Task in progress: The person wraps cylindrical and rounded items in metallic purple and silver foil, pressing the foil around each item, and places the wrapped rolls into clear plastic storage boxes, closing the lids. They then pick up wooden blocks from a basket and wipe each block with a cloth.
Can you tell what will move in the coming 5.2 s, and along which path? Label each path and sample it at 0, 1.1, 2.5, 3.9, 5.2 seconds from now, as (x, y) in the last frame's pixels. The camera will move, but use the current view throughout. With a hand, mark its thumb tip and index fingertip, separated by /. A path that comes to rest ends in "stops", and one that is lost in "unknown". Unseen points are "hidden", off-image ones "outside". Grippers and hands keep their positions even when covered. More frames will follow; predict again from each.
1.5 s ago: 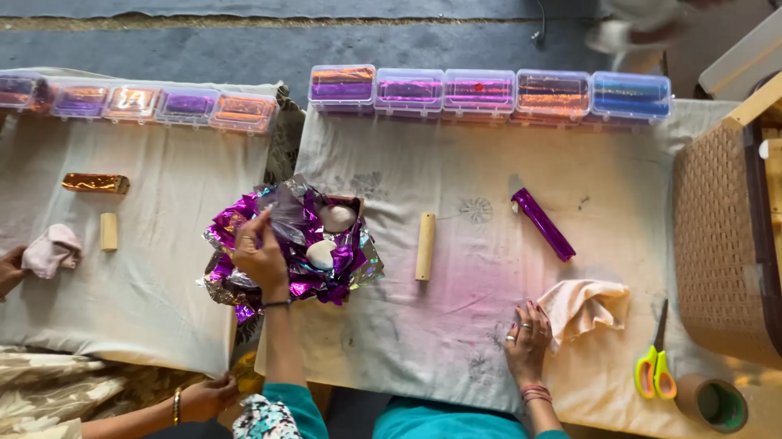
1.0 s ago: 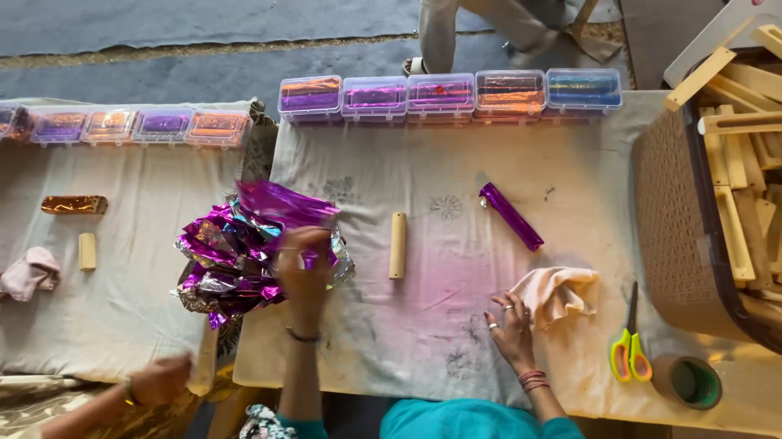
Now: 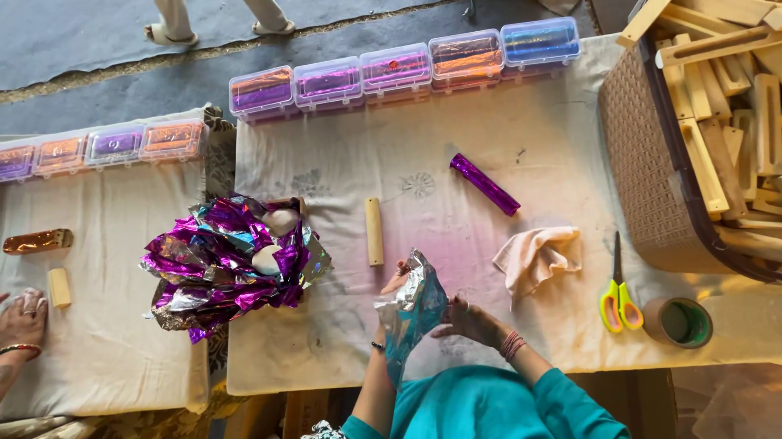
purple and silver foil sheet: (413, 307) (452, 239) (444, 250) (444, 239) (443, 243)
wooden cylinder: (374, 232) (374, 232) (371, 226) (460, 242) (436, 276)
left hand: (407, 282)/(413, 270) (457, 267)/(439, 222) (384, 242)/(358, 232) (446, 260)/(447, 243) (432, 299)/(429, 294)
right hand: (466, 302)/(447, 304) (480, 272)/(489, 267) (460, 300)/(467, 254) (469, 273)/(486, 245) (457, 290)/(450, 267)

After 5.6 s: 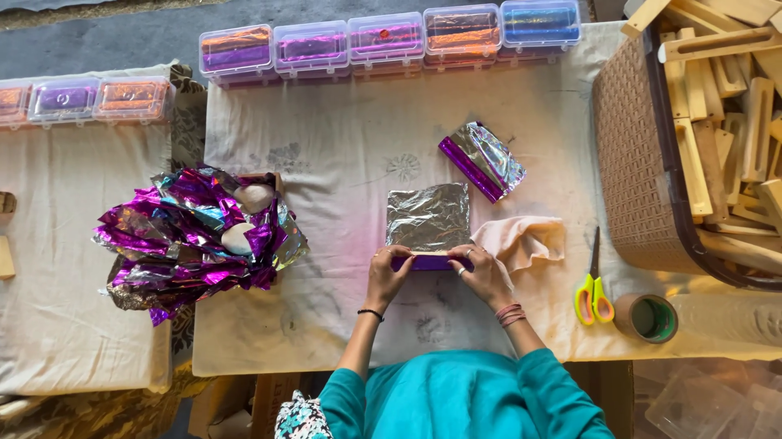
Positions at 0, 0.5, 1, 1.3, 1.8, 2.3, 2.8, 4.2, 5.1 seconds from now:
purple and silver foil sheet: (429, 228) (429, 228) (429, 229) (430, 225) (427, 222) (428, 216) (426, 212) (369, 195) (364, 196)
purple foil-wrapped roll: (477, 166) (477, 166) (477, 166) (477, 166) (477, 166) (477, 166) (477, 166) (474, 155) (465, 181)
left hand: (413, 259)/(409, 256) (410, 249)/(408, 248) (397, 239)/(395, 236) (425, 261)/(424, 248) (424, 261)/(420, 241) (422, 238)/(418, 228) (415, 233)/(412, 215) (351, 209)/(353, 192) (438, 213)/(444, 183)
right hand: (451, 262)/(451, 254) (456, 252)/(459, 237) (442, 268)/(431, 248) (440, 262)/(433, 242) (439, 252)/(439, 235) (435, 239)/(443, 221) (434, 226)/(437, 212) (466, 200)/(482, 170) (472, 207)/(474, 192)

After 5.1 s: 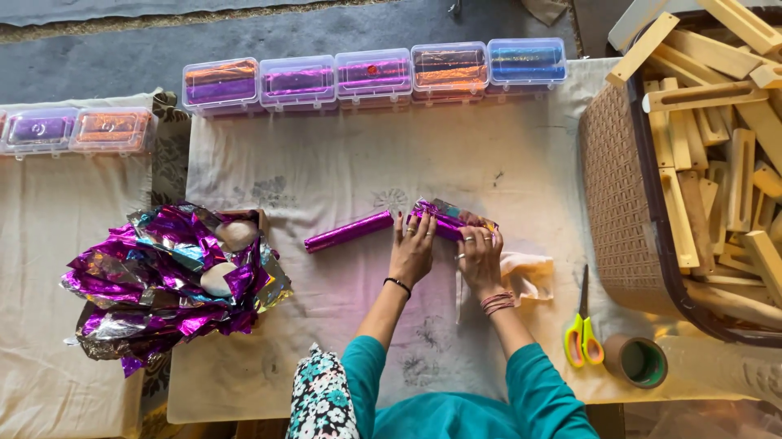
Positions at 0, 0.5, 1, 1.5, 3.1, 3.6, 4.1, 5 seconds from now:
purple foil-wrapped roll: (452, 221) (446, 214) (451, 206) (444, 206) (452, 201) stops
left hand: (425, 246)/(431, 216) (429, 261)/(432, 227) (436, 273)/(430, 247) (437, 272)/(430, 245) (379, 241)/(359, 211) (413, 330)/(389, 311) (433, 314)/(407, 295) (353, 287)/(367, 287)
right hand: (459, 241)/(462, 226) (462, 228)/(464, 210) (465, 218)/(468, 201) (463, 225)/(462, 201) outside unknown

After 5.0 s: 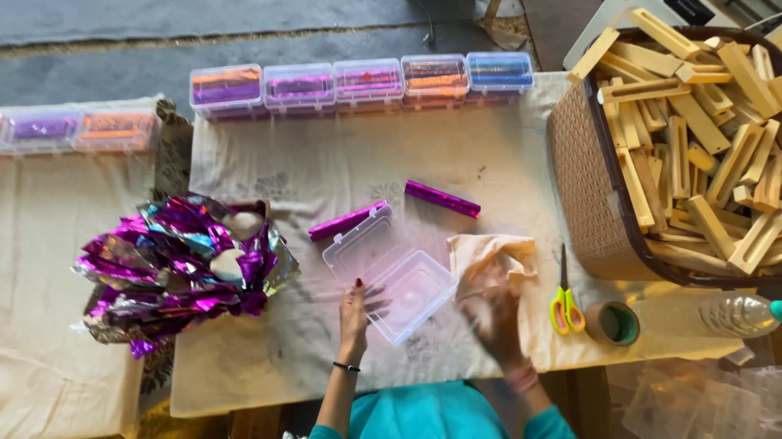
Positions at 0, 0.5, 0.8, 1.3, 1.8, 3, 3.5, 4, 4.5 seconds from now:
pale peach cloth: (491, 261) (506, 253) (454, 211) (460, 183) (433, 231) (508, 243) (429, 215) (458, 220) (440, 217)
clear plastic box with hinged lid: (391, 276) (422, 228) (450, 231) (419, 221) (408, 204) (443, 245) (425, 232) (418, 234) (424, 246)
left hand: (358, 283)/(368, 285) (382, 221)/(393, 216) (413, 237)/(426, 238) (390, 227)/(410, 223) (373, 222)/(395, 221) (399, 233)/(408, 232) (383, 227)/(409, 234) (379, 231)/(408, 226) (418, 241)/(419, 258)
right hand: (462, 308)/(476, 276) (520, 250)/(523, 247) (430, 247)/(419, 219) (455, 217)/(452, 191) (437, 268)/(425, 259) (505, 248)/(509, 239) (420, 261)/(419, 240) (453, 242)/(453, 220) (444, 214)/(440, 199)

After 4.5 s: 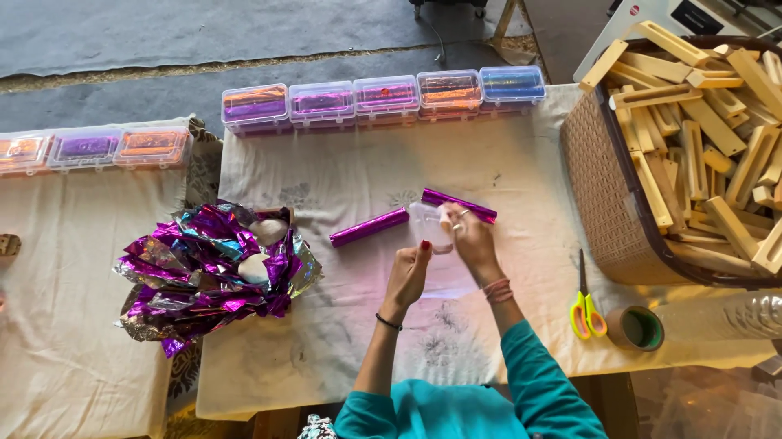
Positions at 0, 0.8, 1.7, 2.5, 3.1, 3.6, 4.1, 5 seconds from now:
purple and silver foil sheet: (369, 227) (369, 227) (369, 227) (369, 227) (376, 212) (376, 217) (378, 215) (381, 221)
pale peach cloth: (450, 221) (428, 242) (496, 284) (525, 269) stops
clear plastic box with hinged lid: (435, 246) (413, 234) (409, 258) (441, 271) (441, 259) stops
left hand: (429, 241)/(430, 259) (363, 245)/(386, 230) (441, 275)/(425, 251) (382, 241)/(381, 236) (368, 225)/(367, 219) (367, 230)/(365, 222) (370, 234)/(368, 225) (374, 240)/(368, 232)
right hand: (453, 216)/(449, 202) (418, 284)/(411, 263) (505, 277)/(507, 267) (474, 268)/(470, 267) (506, 269)/(494, 267) stops

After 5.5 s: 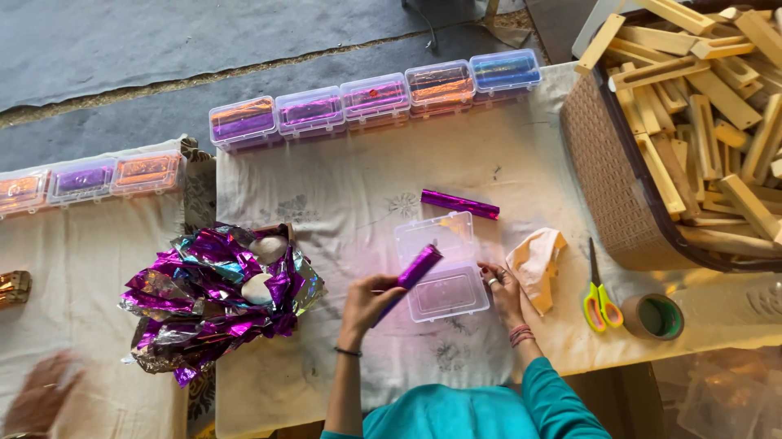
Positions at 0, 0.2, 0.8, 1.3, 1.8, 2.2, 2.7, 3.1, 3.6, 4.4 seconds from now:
purple and silver foil sheet: (407, 282) (435, 280) (449, 290) (447, 292) (435, 294) (430, 304) (428, 306) (428, 308) (423, 309) (422, 300)
clear plastic box with hinged lid: (441, 267) (441, 267) (438, 268) (437, 265) (436, 268) (441, 271) (440, 268) (441, 270) (438, 267) (415, 263)
left hand: (399, 288)/(396, 277) (430, 289)/(422, 281) (446, 292)/(443, 283) (445, 299)/(443, 289) (394, 291)/(384, 278) (400, 294)/(400, 286) (395, 294)/(395, 285) (394, 292)/(395, 283) (390, 290)/(391, 282) (371, 297)/(371, 291)
right hand: (483, 273)/(480, 264) (498, 268)/(488, 266) (481, 280)/(478, 268) (456, 303)/(451, 274) (459, 298)/(457, 283) (448, 301)/(445, 291) (442, 307)/(439, 295) (429, 312)/(432, 298) (428, 319)/(431, 298) (464, 203)/(469, 188)

